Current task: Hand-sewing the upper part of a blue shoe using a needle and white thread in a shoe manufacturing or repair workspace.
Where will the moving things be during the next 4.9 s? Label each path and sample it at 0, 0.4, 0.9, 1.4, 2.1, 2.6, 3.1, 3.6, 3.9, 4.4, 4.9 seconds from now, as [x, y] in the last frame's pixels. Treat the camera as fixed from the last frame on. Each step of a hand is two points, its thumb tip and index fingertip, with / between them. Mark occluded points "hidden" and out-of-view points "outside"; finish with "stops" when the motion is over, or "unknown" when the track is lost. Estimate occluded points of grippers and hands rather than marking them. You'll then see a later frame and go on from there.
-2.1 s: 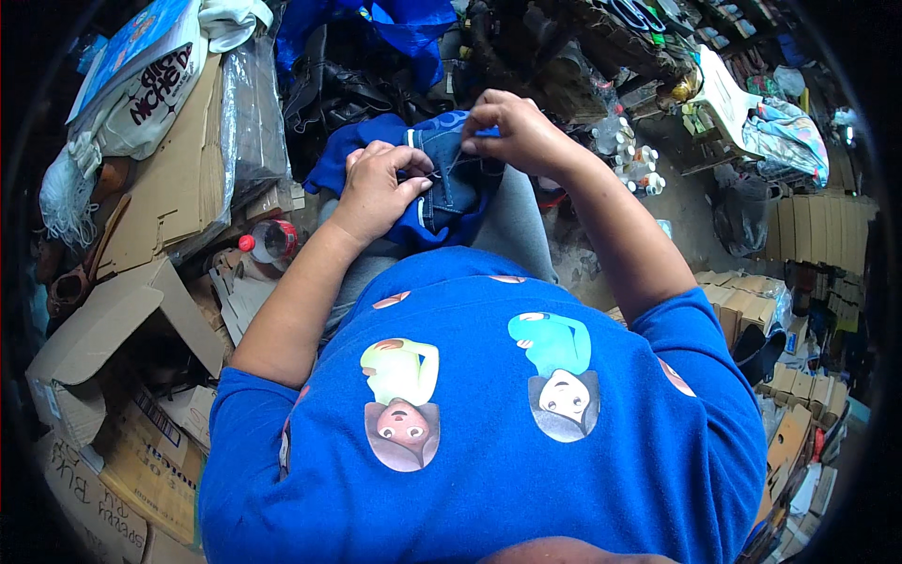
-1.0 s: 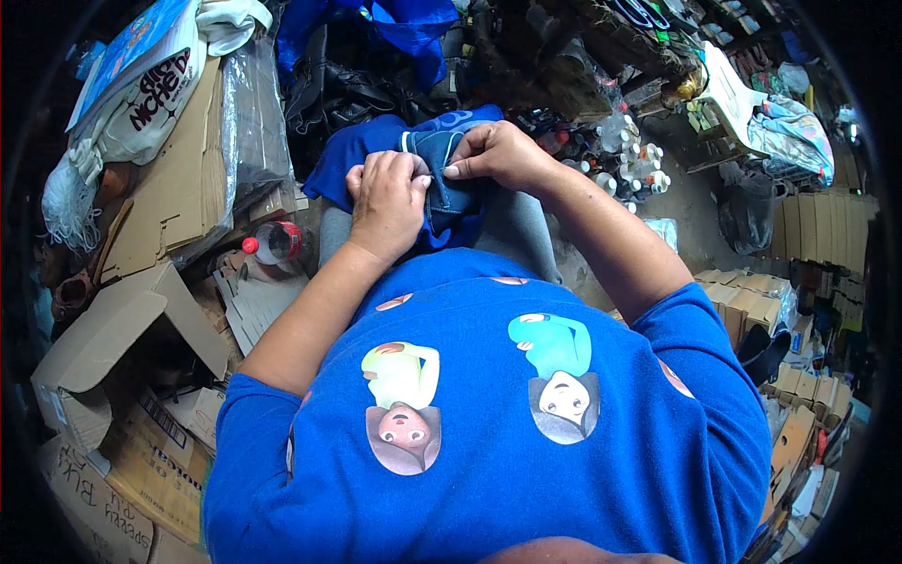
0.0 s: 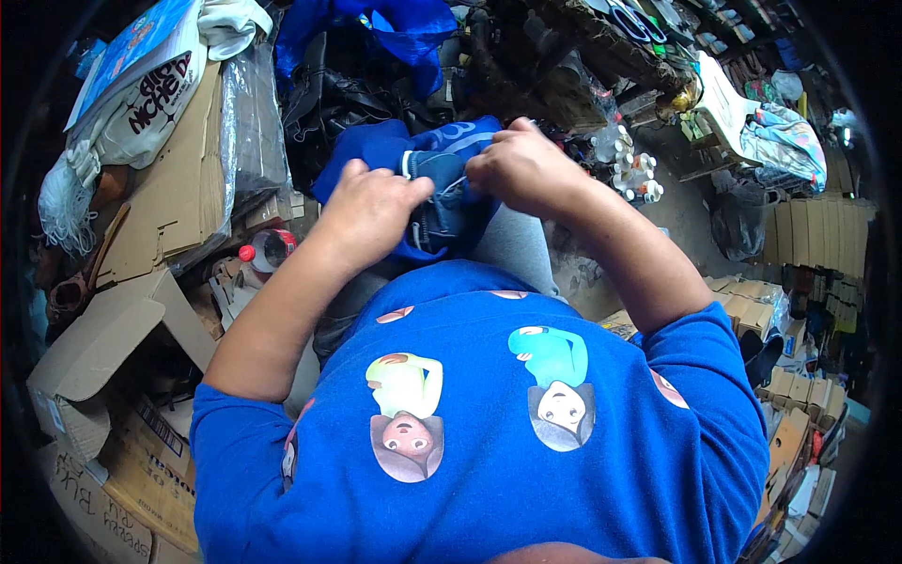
blue shoe upper: [441, 196] [441, 191] [441, 191] [441, 191] [464, 204] [460, 203] [456, 203] [457, 201] [448, 200] stops
white thread with needles: [447, 188] [457, 182] [413, 184] [432, 187] [465, 213] [468, 204] [465, 198] [460, 196] [452, 197] stops
left hand: [404, 201]/[417, 199] [400, 196]/[403, 187] [292, 188]/[296, 188] [353, 201]/[332, 202] [449, 199]/[457, 161] [437, 198]/[452, 156] [440, 197]/[453, 152] [442, 196]/[449, 153] [416, 167]/[427, 131] [407, 208]/[416, 200] [407, 209]/[421, 203]
right hand: [485, 186]/[488, 186] [517, 131]/[508, 135] [581, 50]/[562, 66] [516, 186]/[544, 184] [479, 198]/[480, 175] [503, 217]/[496, 206] [491, 202]/[485, 192] [483, 198]/[474, 191] [475, 207]/[470, 195] [482, 195]/[466, 191] [482, 196]/[465, 191]

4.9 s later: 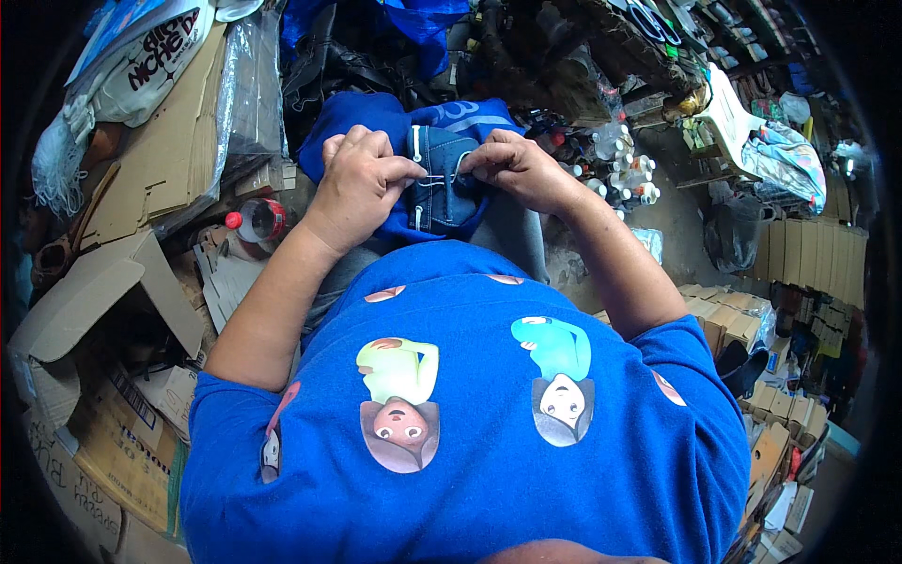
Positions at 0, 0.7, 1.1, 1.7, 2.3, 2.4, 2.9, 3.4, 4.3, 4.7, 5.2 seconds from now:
white thread with needles: [443, 178] [440, 177] [437, 174] [442, 169] [435, 175] [437, 176] [418, 174] [413, 166] [431, 173] [418, 176] [431, 172]
left hand: [402, 182]/[417, 177] [399, 189]/[417, 179] [423, 185]/[418, 170] [395, 180]/[401, 177] [384, 190]/[391, 183] [393, 170]/[392, 164] [398, 177]/[397, 170] [407, 177]/[411, 153] [261, 206]/[269, 191] [258, 122]/[282, 132] [260, 130]/[289, 108]
right hand: [479, 176]/[463, 170] [473, 181]/[456, 168] [451, 178]/[444, 164] [469, 172]/[472, 167] [484, 174]/[486, 173] [480, 172]/[480, 172] [432, 184]/[430, 168] [429, 177]/[432, 167] [551, 161]/[552, 156] [551, 83]/[517, 89] [514, 175]/[514, 158]

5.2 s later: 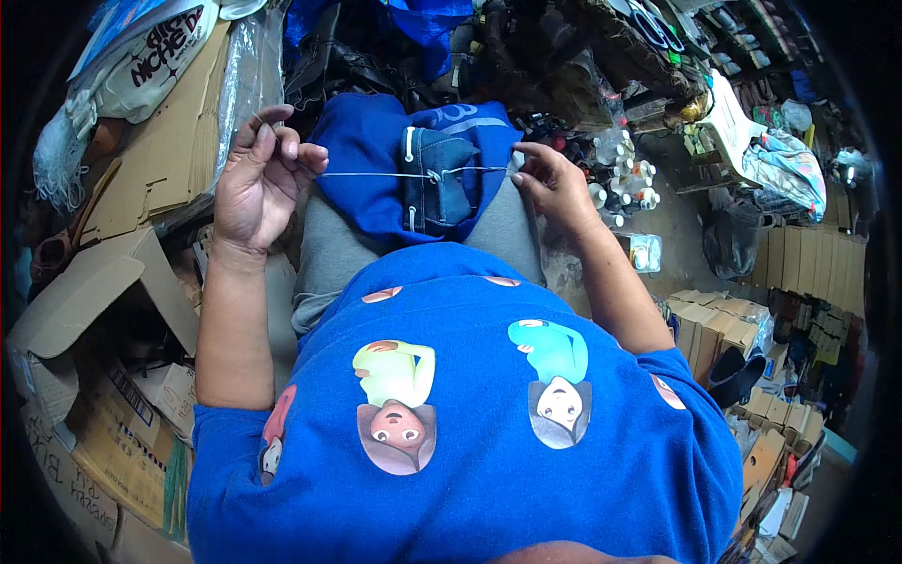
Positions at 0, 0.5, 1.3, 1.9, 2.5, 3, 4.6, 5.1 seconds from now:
white thread with needles: [431, 175] [429, 175] [460, 183] [477, 173] [471, 166] [463, 164] [442, 177] [444, 173]
left hand: [263, 130]/[291, 108] [261, 125]/[286, 108] [432, 176]/[450, 138] [441, 166]/[457, 132] [441, 168]/[456, 131] [442, 167]/[454, 130] [405, 186]/[416, 177] [410, 184]/[424, 175]
right hand: [514, 180]/[515, 162] [553, 93]/[534, 98] [482, 165]/[475, 146] [502, 186]/[494, 175] [491, 174]/[483, 161] [480, 170]/[471, 163] [478, 176]/[463, 171] [479, 176]/[462, 167]

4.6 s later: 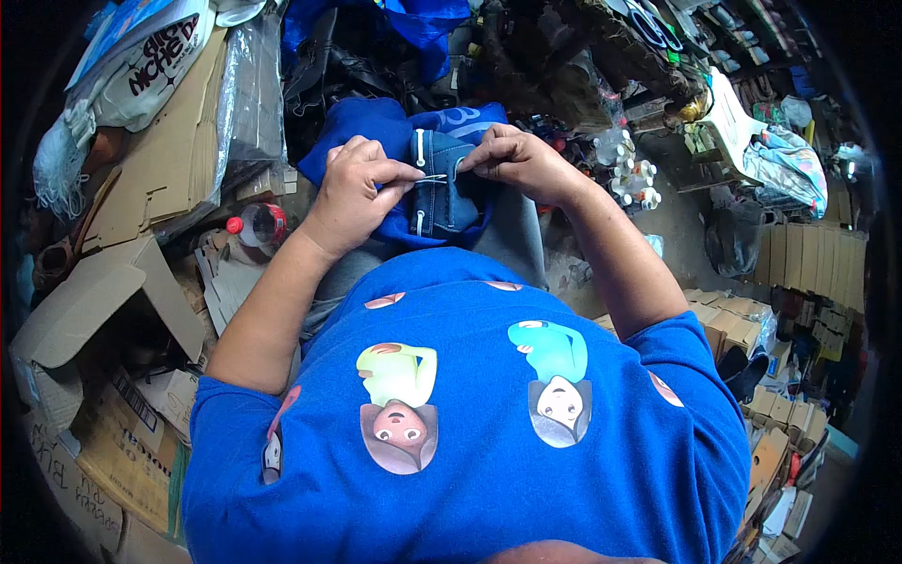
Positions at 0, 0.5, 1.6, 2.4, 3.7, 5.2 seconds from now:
left hand: [403, 188]/[415, 178] [409, 186]/[423, 176] [406, 193]/[410, 176] [399, 177]/[400, 171] [354, 125]/[357, 105] [431, 163]/[440, 125]
right hand: [477, 176]/[462, 172] [478, 176]/[460, 167] [468, 182]/[451, 161] [472, 162]/[479, 161] [532, 140]/[525, 134] [461, 169]/[458, 159]

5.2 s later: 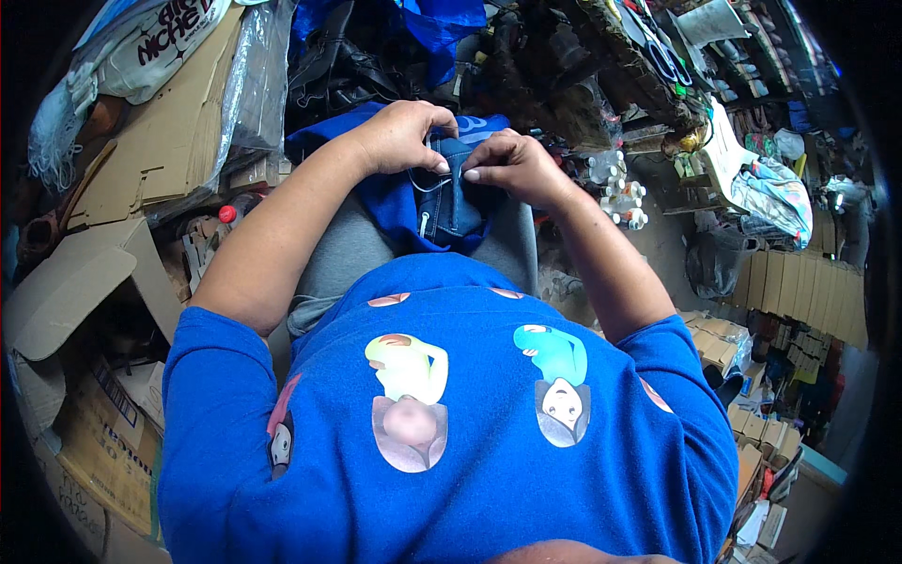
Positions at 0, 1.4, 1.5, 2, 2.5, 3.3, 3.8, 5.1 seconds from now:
white thread with needles: [435, 183] [435, 183] [434, 183] [439, 177] [443, 171] [447, 181] [444, 173] [472, 193]
left hand: [438, 172]/[450, 135] [408, 182]/[427, 174] [407, 185]/[420, 177] [413, 184]/[428, 172] [425, 180]/[424, 167] [415, 172]/[417, 162] [319, 187]/[321, 186] [444, 179]/[457, 149]
right hand: [468, 182]/[465, 172] [483, 180]/[462, 171] [482, 178]/[462, 168] [471, 182]/[454, 160] [454, 176]/[464, 169] [474, 171]/[476, 167] [530, 173]/[531, 169] [493, 189]/[485, 163]

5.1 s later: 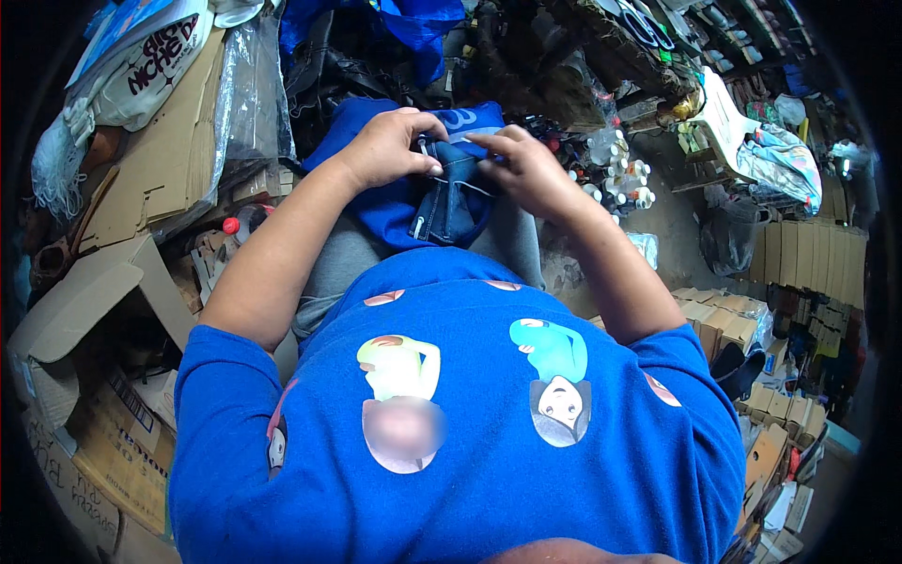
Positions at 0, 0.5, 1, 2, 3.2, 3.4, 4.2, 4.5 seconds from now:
white thread with needles: [462, 183] [461, 170] [450, 177] [440, 177] stops
left hand: [433, 172]/[443, 141] [430, 172]/[443, 141] [428, 173]/[441, 142] [392, 176]/[403, 166] [397, 180]/[418, 170] [405, 186]/[418, 172] [406, 184]/[408, 171] [412, 175]/[409, 164]
right hand: [482, 178]/[472, 152] [491, 181]/[484, 171] [482, 178]/[475, 167] [482, 175]/[459, 171] [469, 178]/[453, 166] [459, 180]/[449, 165] [456, 179]/[448, 164] [442, 171]/[442, 161]

